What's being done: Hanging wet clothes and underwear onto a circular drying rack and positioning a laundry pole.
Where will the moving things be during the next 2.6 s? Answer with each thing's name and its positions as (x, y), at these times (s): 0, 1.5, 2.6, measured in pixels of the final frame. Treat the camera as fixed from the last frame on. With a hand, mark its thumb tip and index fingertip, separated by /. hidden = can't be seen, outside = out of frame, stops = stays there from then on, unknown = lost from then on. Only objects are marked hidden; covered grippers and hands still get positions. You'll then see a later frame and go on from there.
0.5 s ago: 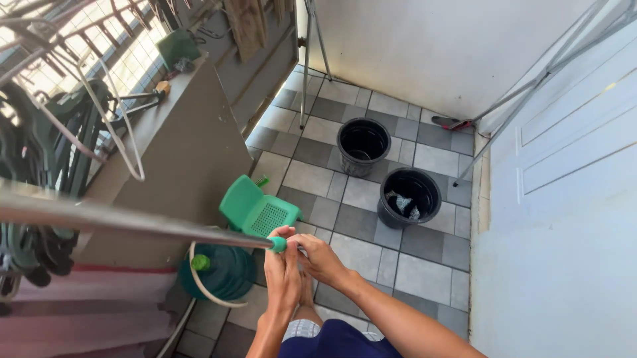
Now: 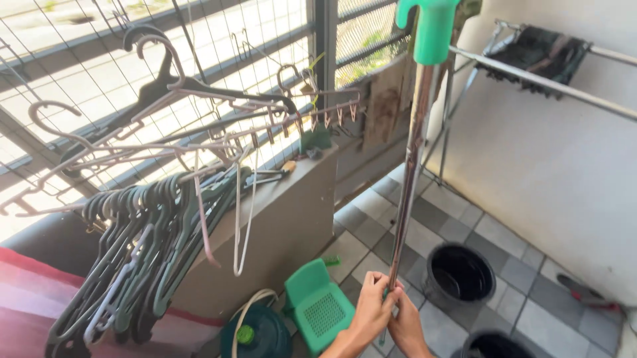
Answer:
metal laundry pole with green fork tip: (410, 174) (389, 129) (270, 134)
pink hanger with clips: (304, 109) (318, 167) (239, 230)
left hand: (398, 292)/(397, 287) (307, 174)/(303, 169) (245, 235)/(232, 231)
right hand: (382, 305)/(386, 285) (363, 228)/(364, 217) (298, 204)/(297, 195)

